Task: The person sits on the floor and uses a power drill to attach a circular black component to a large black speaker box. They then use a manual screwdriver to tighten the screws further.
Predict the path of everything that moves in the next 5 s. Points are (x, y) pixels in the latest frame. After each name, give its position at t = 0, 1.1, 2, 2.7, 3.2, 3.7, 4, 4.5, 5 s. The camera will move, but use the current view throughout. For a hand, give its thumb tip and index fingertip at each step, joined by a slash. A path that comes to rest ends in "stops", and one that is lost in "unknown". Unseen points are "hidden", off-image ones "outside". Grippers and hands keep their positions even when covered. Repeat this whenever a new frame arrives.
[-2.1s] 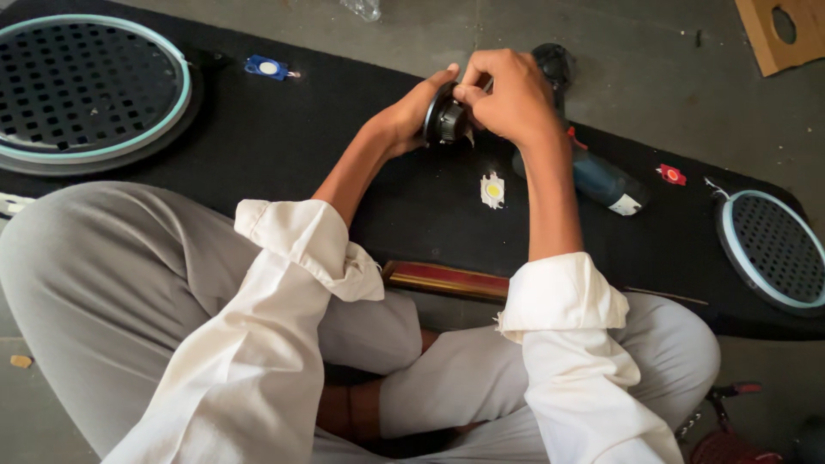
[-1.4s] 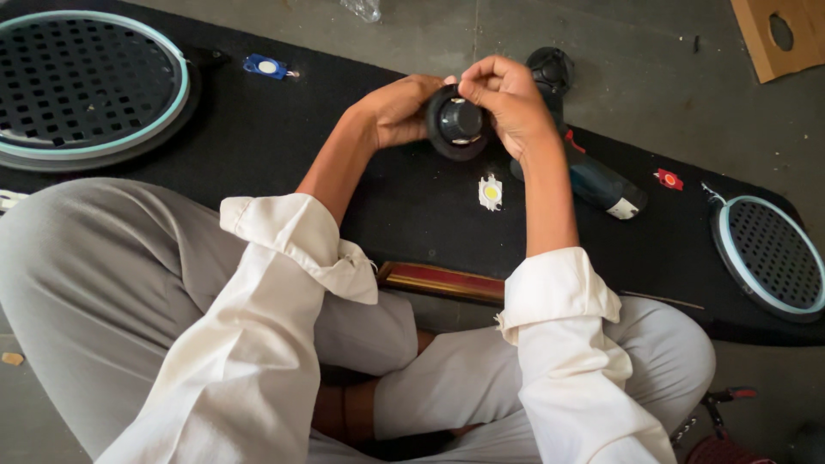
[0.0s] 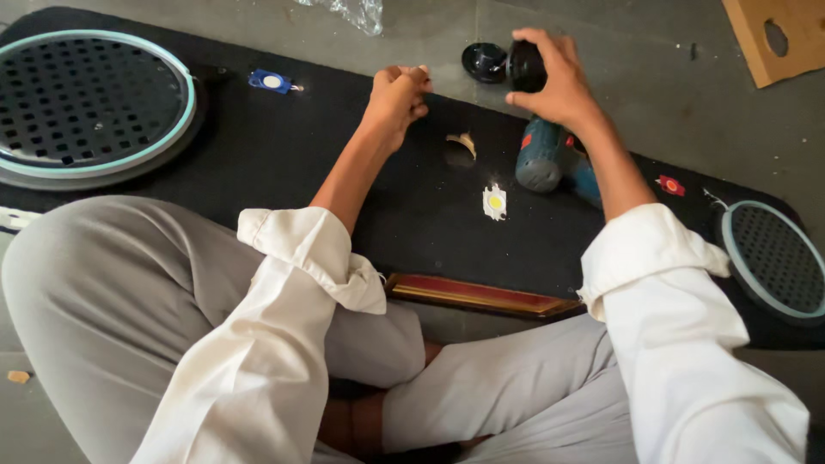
round black tweeter: (526, 67) (490, 101) (477, 121) (482, 123) (475, 136) (462, 152) (460, 153) (463, 155) (459, 160)
left hand: (421, 65)/(421, 78) (475, 103)/(464, 131) (467, 131)/(470, 124) (473, 141)/(460, 127) (440, 96)/(427, 90) (439, 133)/(434, 124) (436, 133)/(432, 122) (433, 136)/(430, 125) (408, 87)/(418, 91)
right hand: (513, 102)/(519, 36) (496, 125)/(484, 90) (493, 151)/(483, 100) (486, 154)/(490, 107) (480, 171)/(480, 110) (468, 184)/(470, 120) (466, 184)/(465, 121) (473, 162)/(465, 128) (544, 181)/(555, 95)

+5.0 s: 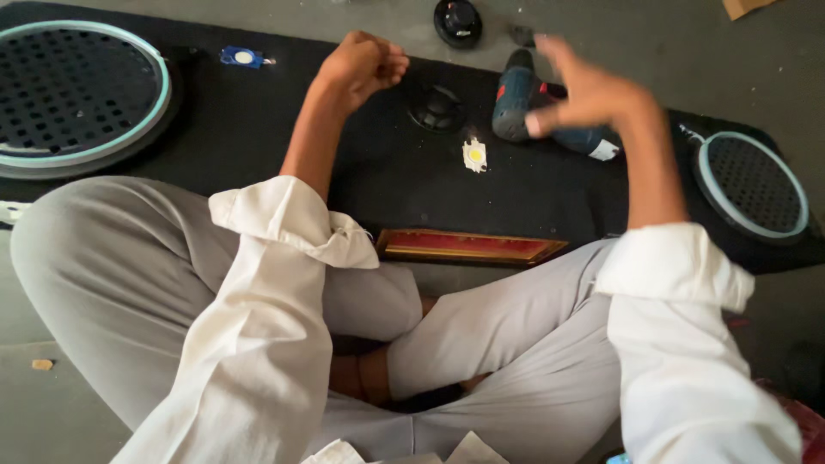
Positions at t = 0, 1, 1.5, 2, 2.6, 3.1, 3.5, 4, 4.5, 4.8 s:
blue cordless power drill: (526, 106) (535, 65) (531, 67) (531, 67) (529, 97) (556, 115) (583, 118) (579, 119) (569, 116) (569, 116)
left hand: (386, 51)/(396, 54) (425, 34)/(420, 53) (416, 27)/(421, 46) (412, 30)/(426, 40) (428, 63)/(432, 64) (461, 96)/(462, 117) (463, 113)/(463, 109) (459, 118)/(461, 119) (467, 111)/(465, 114) (457, 111)/(452, 117)
right hand: (531, 132)/(535, 41) (526, 83)/(511, 79) (523, 86)/(508, 79) (516, 91)/(508, 76) (509, 125)/(507, 108) (533, 144)/(527, 131) (562, 143)/(554, 134) (554, 143)/(543, 138) (550, 141)/(541, 134) (561, 131)/(546, 137)

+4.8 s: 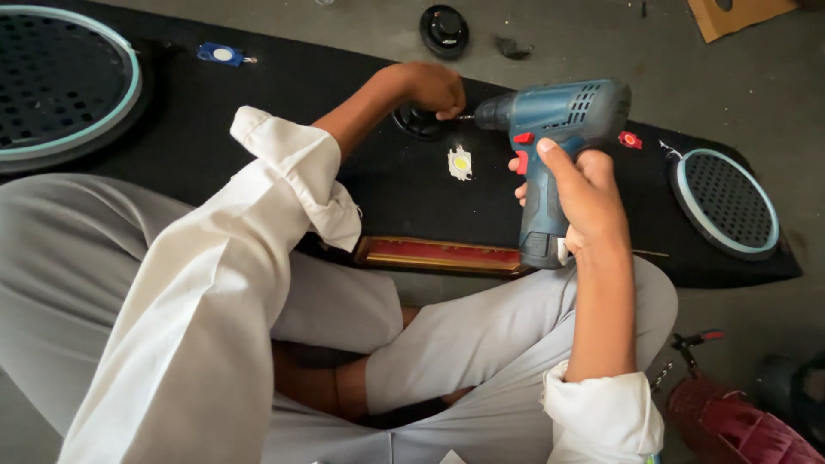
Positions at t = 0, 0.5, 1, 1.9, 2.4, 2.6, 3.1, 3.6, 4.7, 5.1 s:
round black tweeter: (420, 121) (420, 121) (422, 115) (425, 105) (428, 109) (429, 110) (429, 110) (431, 108) (433, 110) (413, 114)
blue cordless power drill: (552, 131) (553, 129) (544, 67) (532, 84) (529, 76) (518, 50) (498, 22) (500, 23) (482, 41) (529, 51)
left hand: (441, 114)/(436, 120) (443, 79)/(448, 87) (444, 105)/(410, 78) (438, 137)/(417, 88) (435, 141)/(427, 89) (434, 143)/(428, 90) (437, 140)/(425, 91) (438, 140)/(426, 90) (436, 143)/(425, 90) (370, 53)/(387, 61)
right hand: (543, 143)/(528, 147) (543, 136)/(532, 146) (528, 86)/(525, 94) (518, 112)/(517, 116) (514, 97)/(514, 111) (513, 69)/(519, 82) (513, 65)/(541, 16) (528, 54)/(551, 35) (520, 63)/(532, 48) (529, 98)/(575, 54)

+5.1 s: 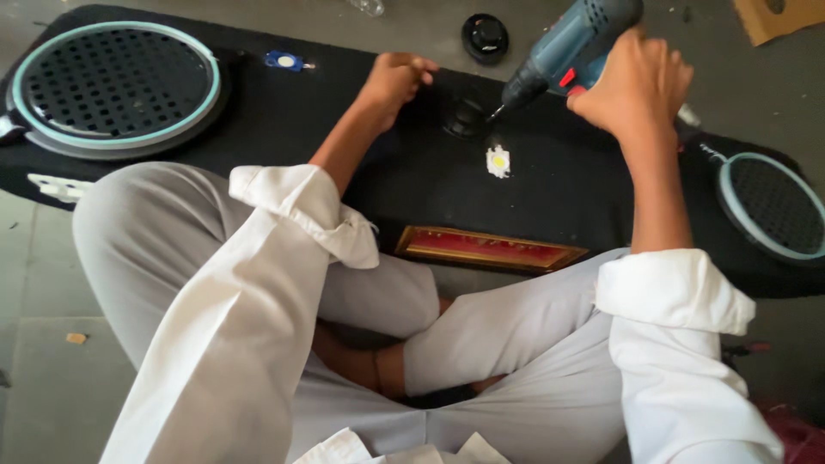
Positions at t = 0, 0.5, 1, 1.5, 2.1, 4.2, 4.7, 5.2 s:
blue cordless power drill: (577, 52) (598, 31) (575, 31) (571, 36) (572, 33) (528, 36) (528, 32) (522, 18)
left hand: (418, 63)/(433, 70) (428, 51)/(436, 74) (442, 79)/(452, 76) (445, 83)/(451, 73) (444, 80)/(450, 69) unknown
right hand: (578, 98)/(626, 52) (563, 86)/(605, 62) (547, 84)/(593, 55) (545, 84)/(589, 50) (549, 82)/(592, 49) (566, 56)/(571, 39) (565, 48)/(575, 30) (564, 39)/(573, 22)

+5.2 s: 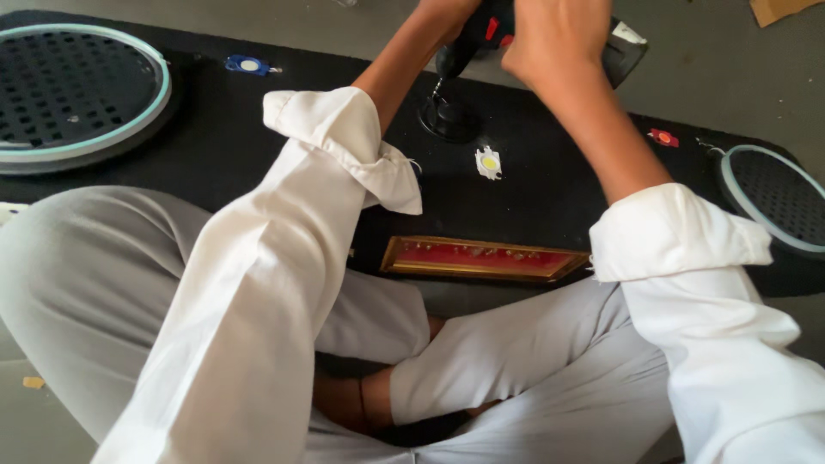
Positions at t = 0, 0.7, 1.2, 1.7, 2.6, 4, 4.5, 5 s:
blue cordless power drill: (490, 26) (491, 29) (474, 31) (478, 31) (533, 66) (526, 73) (512, 78) (495, 64)
right hand: (528, 40)/(534, 23) (526, 38)/(529, 18) (545, 40)/(537, 33) (518, 19)/(518, 21) (517, 110)/(567, 84) (526, 109)/(571, 79) (523, 107)/(562, 71) (526, 90)/(539, 59)

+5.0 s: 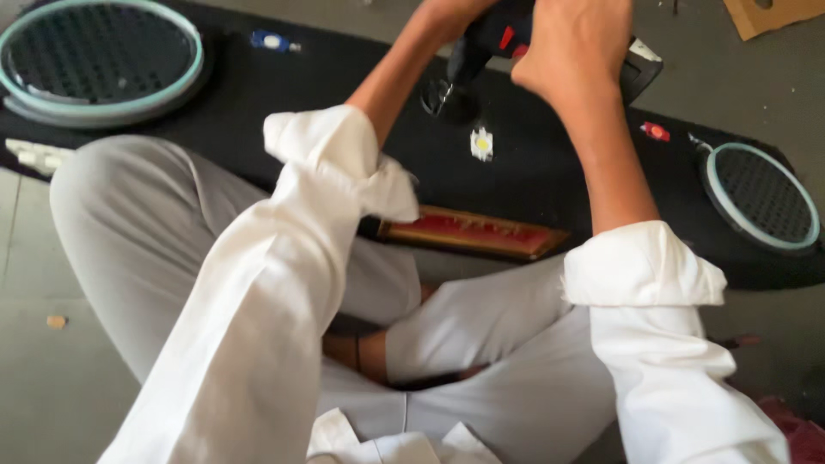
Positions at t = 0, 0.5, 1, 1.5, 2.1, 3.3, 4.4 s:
blue cordless power drill: (505, 32) (499, 45) (499, 45) (497, 46) (495, 52) (779, 348) (717, 369)
right hand: (538, 62)/(555, 28) (529, 57)/(549, 33) (536, 53)/(542, 38) (524, 57)/(539, 35) (517, 68)/(546, 22) (742, 345)/(745, 343) (663, 353)/(678, 360)

